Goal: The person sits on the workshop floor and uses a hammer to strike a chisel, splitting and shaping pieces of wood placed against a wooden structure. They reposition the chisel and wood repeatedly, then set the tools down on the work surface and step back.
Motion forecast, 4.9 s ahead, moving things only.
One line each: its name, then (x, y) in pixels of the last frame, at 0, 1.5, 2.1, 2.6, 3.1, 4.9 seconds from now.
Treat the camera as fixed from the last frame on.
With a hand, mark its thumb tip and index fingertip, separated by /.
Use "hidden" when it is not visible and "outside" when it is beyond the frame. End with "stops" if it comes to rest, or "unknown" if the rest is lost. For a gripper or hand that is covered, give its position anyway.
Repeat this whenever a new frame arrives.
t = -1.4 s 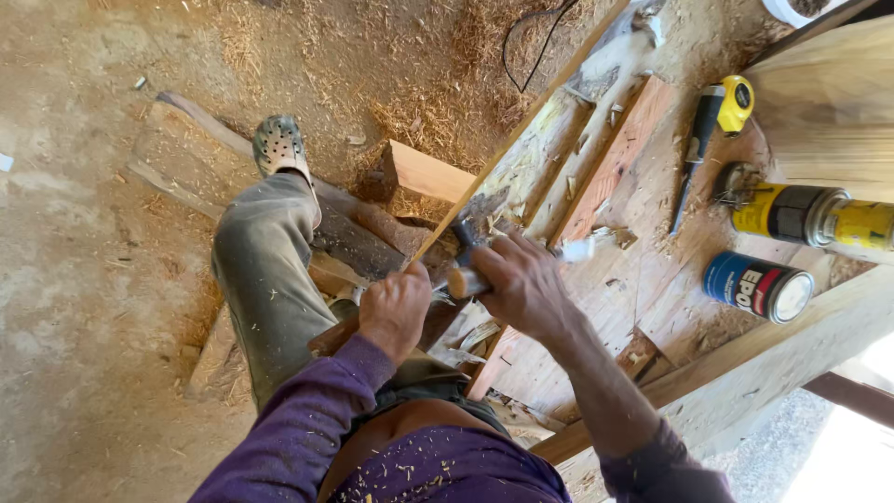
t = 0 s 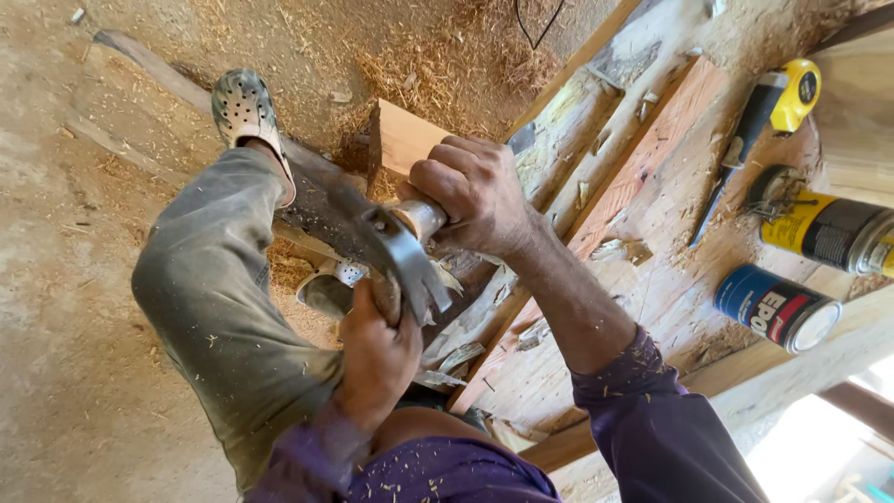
claw hammer with wooden handle: (391, 286) (348, 306) (400, 279) (402, 258) (404, 251) (330, 111)
wide chisel with wooden handle: (454, 200) (468, 201) (473, 180) (476, 165) (474, 167) (484, 39)
left hand: (412, 307)/(391, 298) (393, 305)/(377, 301) (431, 288)/(407, 281) (427, 277)/(406, 265) (433, 263)/(407, 260) (388, 120)/(367, 117)
right hand: (403, 199)/(430, 193) (422, 230)/(441, 212) (426, 191)/(449, 182) (430, 187)/(449, 173) (423, 172)/(454, 165) (420, 14)/(449, 5)

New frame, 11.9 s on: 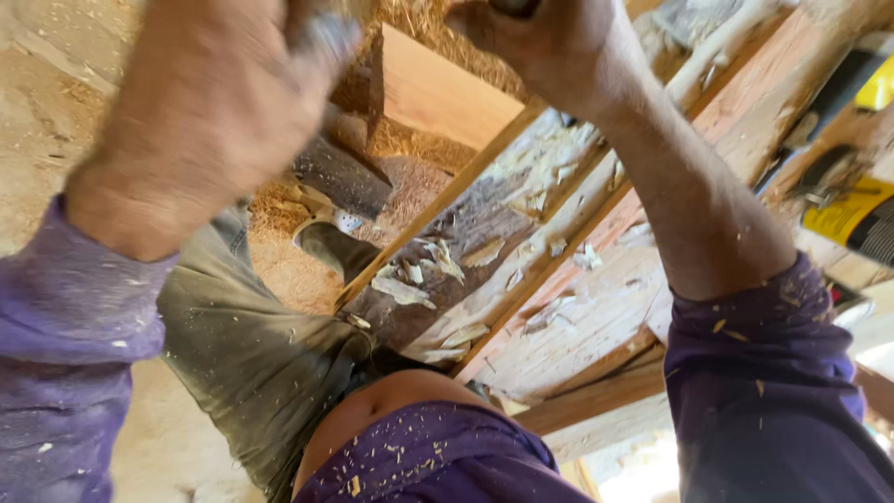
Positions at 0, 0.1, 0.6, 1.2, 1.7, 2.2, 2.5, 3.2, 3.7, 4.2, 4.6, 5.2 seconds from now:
claw hammer with wooden handle: (310, 21) (294, 171) (368, 38) (273, 49) (344, 27) (214, 34) (257, 159) (355, 73) (313, 38) (380, 50) (335, 43) (353, 45)
wide chisel with wooden handle: (524, 14) (566, 118) (599, 29) (561, 30) (544, 15) (689, 24) (673, 43) (571, 123) (536, 28) (533, 36) (525, 39) (516, 41)
left hand: (360, 32)/outside (380, 57)/(360, 22) (357, 90)/(331, 70) (353, 33)/(313, 40) (380, 39)/(352, 11) (286, 48)/(267, 63) (309, 174)/(288, 178) (376, 95)/(350, 81) (348, 42)/(346, 84) (375, 79)/(354, 60) (381, 61)/(345, 73) (350, 98)/(329, 73)
right hand: (460, 20)/(504, 22) (465, 35)/(508, 36) (558, 9)/(590, 35) (497, 18)/(529, 38) (485, 26)/(523, 27) (609, 31)/(638, 19) (583, 34)/(620, 12) (475, 55)/(504, 45) (475, 33)/(514, 43) (476, 42)/(512, 42) (461, 48)/(504, 36) (468, 52)/(490, 5)

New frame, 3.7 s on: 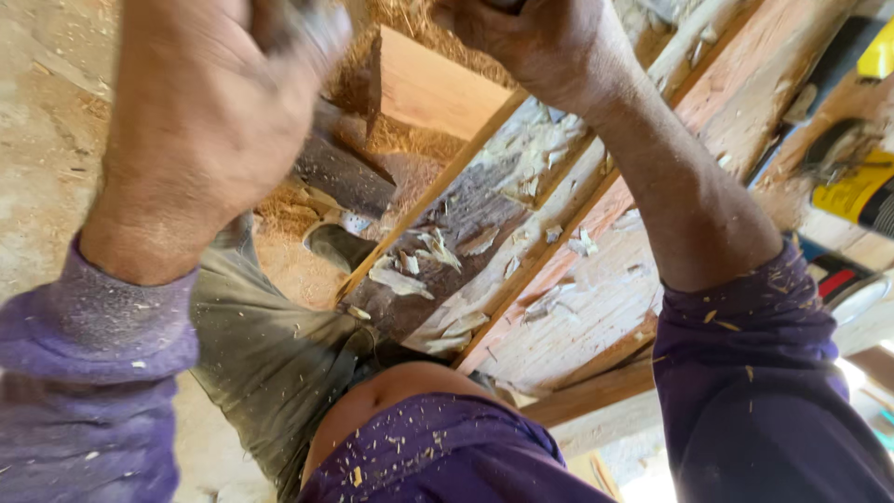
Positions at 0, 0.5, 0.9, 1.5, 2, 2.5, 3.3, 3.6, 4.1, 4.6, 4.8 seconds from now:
claw hammer with wooden handle: (279, 21) (349, 32) (304, 27) (330, 34) (232, 153) (280, 125) (362, 135) (353, 114) (230, 128) (327, 143) (253, 169)
wide chisel with wooden handle: (510, 8) (505, 15) (500, 20) (491, 23) (537, 37) (496, 62) (484, 81) (479, 87) (454, 85) (454, 88) (592, 86)
left hand: (313, 23)/(315, 65) (345, 60)/(325, 44) (349, 43)/(317, 56) (331, 86)/(310, 63) (281, 172)/(258, 166) (327, 100)/(294, 89) (360, 171)/(333, 135) (345, 152)/(320, 157) (306, 127)/(288, 136) (349, 188)/(323, 167) (300, 184)/(274, 185)
right hand: (450, 17)/(489, 25) (450, 25)/(486, 22) (437, 33)/(479, 19) (444, 37)/outside (489, 49)/(511, 58) (435, 64)/(461, 64) (438, 116)/(448, 51) (427, 117)/(426, 47) (409, 120)/(401, 39) (428, 131)/(437, 91) outside/(558, 24)

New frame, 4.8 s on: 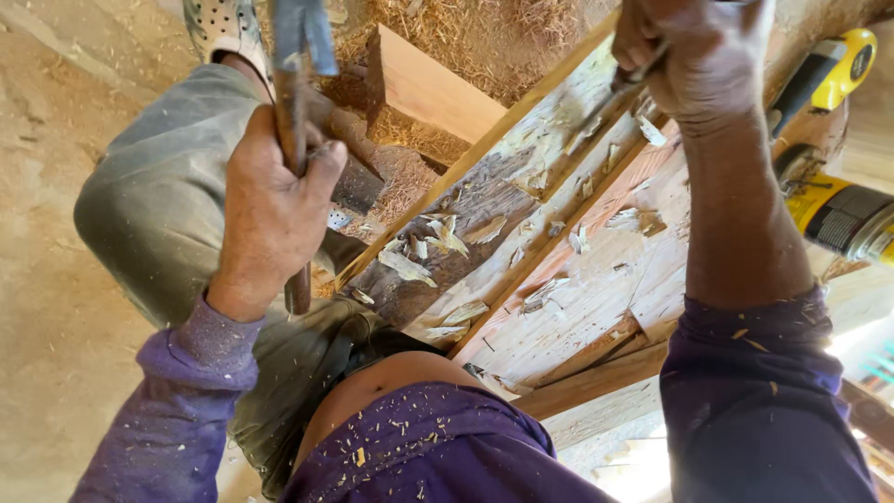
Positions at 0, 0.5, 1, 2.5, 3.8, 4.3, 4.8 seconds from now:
claw hammer with wooden handle: (292, 133) (323, 101) hidden (171, 225) (203, 206) (206, 204) (220, 189)
wide chisel with wooden handle: (636, 77) (577, 22) (591, 31) (552, 206) (506, 297) (562, 304) (568, 333)
left hand: (337, 152)/(310, 151) (385, 119)/(353, 126) unknown
right hand: outside/(611, 19) (516, 8)/(533, 28) (530, 12)/(573, 24) (522, 178)/(568, 120) (446, 283)/(469, 264) (528, 270)/(554, 255) (550, 289)/(580, 289)

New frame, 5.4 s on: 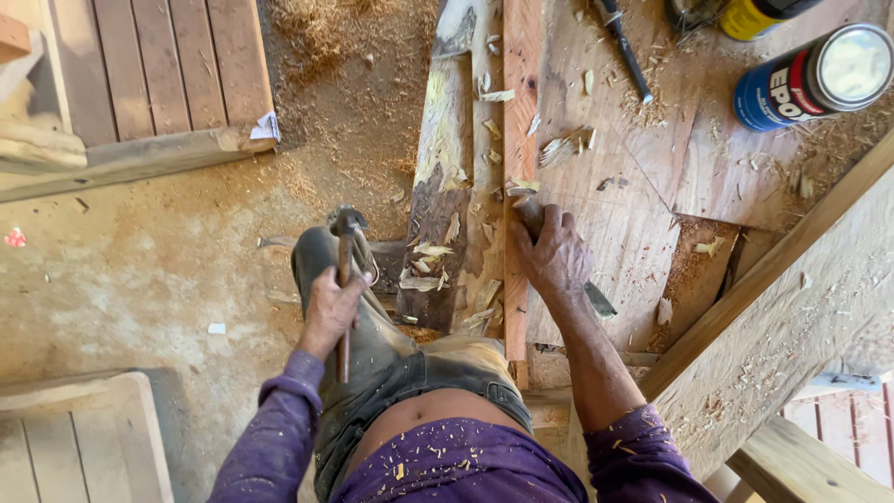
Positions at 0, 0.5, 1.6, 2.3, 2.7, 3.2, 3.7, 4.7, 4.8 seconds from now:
claw hammer with wooden handle: (345, 277) (367, 276) (248, 65) (282, 14) outside outside stops
wide chisel with wooden handle: (562, 256) (565, 253) (535, 191) (539, 191) (546, 197) (553, 217) (551, 208) stops
left hand: (368, 274)/(356, 280) (389, 274)/(376, 278) (252, 113)/(242, 111) (284, 75)/(269, 71) outside (438, 100)/(463, 69) (430, 97)/(463, 50) (421, 154)/(448, 143) (468, 107)/(495, 80)
right hand: (512, 227)/(546, 214) (505, 230)/(550, 211) (493, 194)/(541, 175) (492, 186)/(541, 176) (495, 188)/(543, 179) (500, 209)/(549, 200) (498, 198)/(548, 190) stops

